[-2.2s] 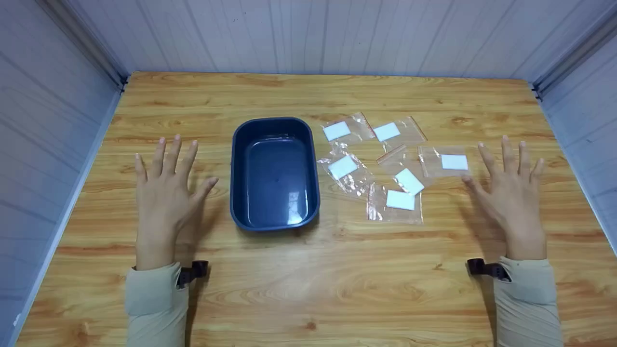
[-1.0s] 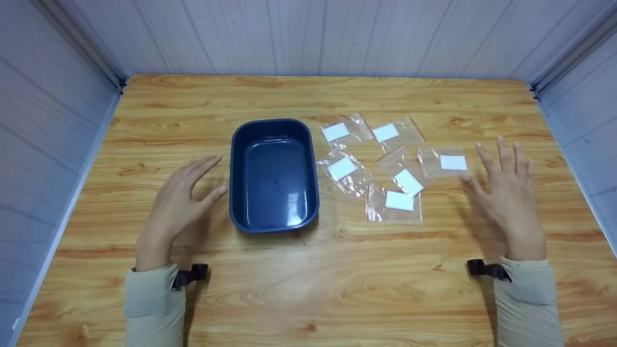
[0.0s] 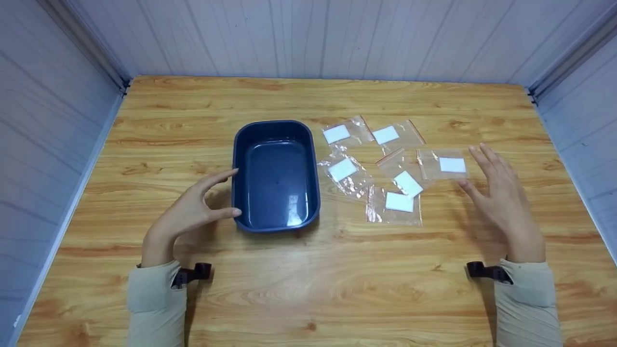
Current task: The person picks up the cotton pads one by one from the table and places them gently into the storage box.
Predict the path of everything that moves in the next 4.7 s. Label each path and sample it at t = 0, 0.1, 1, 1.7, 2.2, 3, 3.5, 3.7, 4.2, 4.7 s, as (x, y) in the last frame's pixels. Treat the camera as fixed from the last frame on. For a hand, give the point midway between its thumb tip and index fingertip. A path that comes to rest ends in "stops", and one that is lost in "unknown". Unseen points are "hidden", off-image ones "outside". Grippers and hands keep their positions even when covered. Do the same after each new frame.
right hand: (462, 161) (460, 163) (444, 162) (421, 152) (405, 149) (393, 154) (394, 158) (393, 159) (396, 159) (401, 155)

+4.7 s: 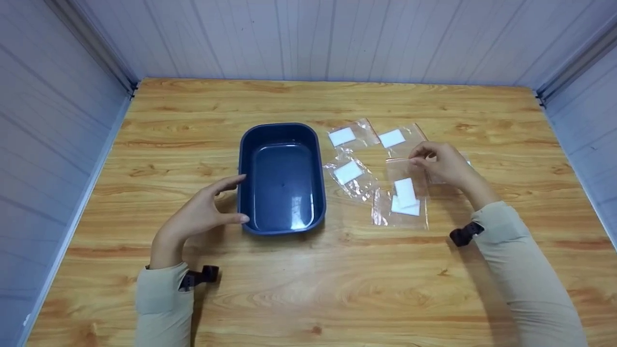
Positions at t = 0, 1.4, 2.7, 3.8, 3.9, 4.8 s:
cotton pad in clear zip bag: (404, 184) (376, 172) (312, 181) (282, 202) (282, 203) (283, 207)
right hand: (407, 158) (394, 151) (329, 159) (291, 182) (291, 183) (288, 186)

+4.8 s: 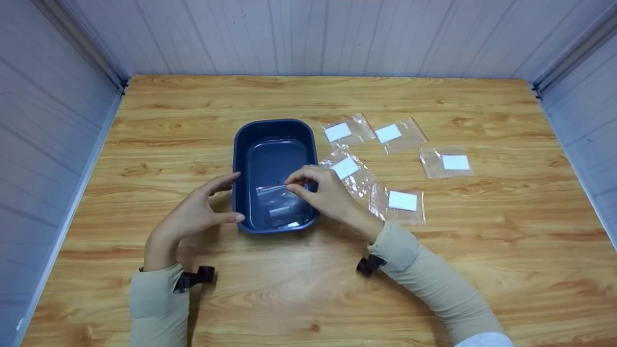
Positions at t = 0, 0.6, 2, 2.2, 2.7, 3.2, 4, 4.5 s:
right hand: (283, 184) (286, 173) (341, 183) (350, 185) (364, 191) (370, 201) (375, 209) (374, 209)

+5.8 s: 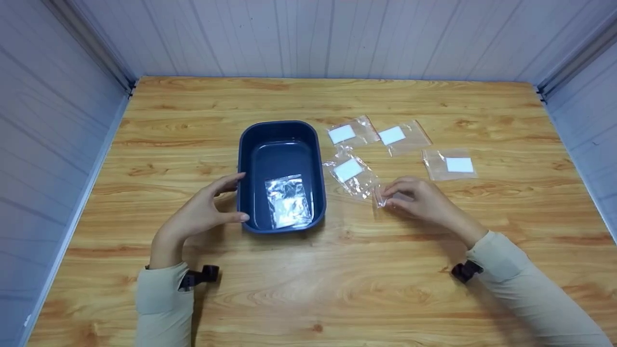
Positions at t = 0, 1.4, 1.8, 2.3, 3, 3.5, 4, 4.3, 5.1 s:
cotton pad in clear zip bag: (399, 200) (386, 197) (372, 194) (353, 188) (330, 183) (313, 179) (300, 180) (296, 182) (293, 185)
right hand: (382, 199) (370, 184) (359, 180) (342, 176) (316, 168) (299, 164) (286, 166) (282, 167) (282, 172)

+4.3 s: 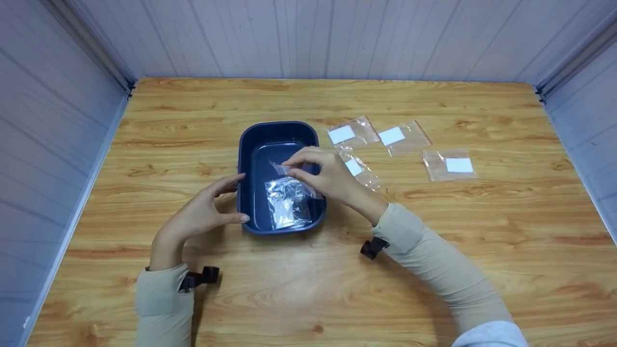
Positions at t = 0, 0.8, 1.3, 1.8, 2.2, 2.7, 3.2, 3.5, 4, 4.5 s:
cotton pad in clear zip bag: (296, 182) (293, 186) (286, 188) (281, 188) stops
right hand: (282, 168) (282, 173) (284, 175) (293, 173) (306, 168) (324, 165) (340, 167) (345, 170) (351, 182) (353, 187)

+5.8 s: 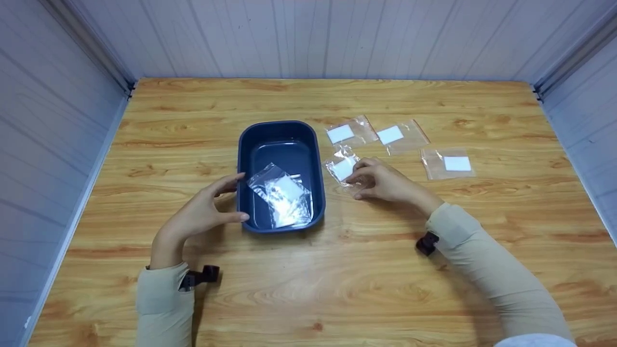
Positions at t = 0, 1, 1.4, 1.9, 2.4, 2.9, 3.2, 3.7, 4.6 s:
cotton pad in clear zip bag: (346, 171) (346, 169) (346, 167) (349, 158) (351, 155) (349, 151) (347, 149) (335, 149) (299, 156)
right hand: (347, 189) (348, 181) (350, 175) (352, 159) (356, 149) (357, 143) (357, 140) (347, 139) (310, 145)

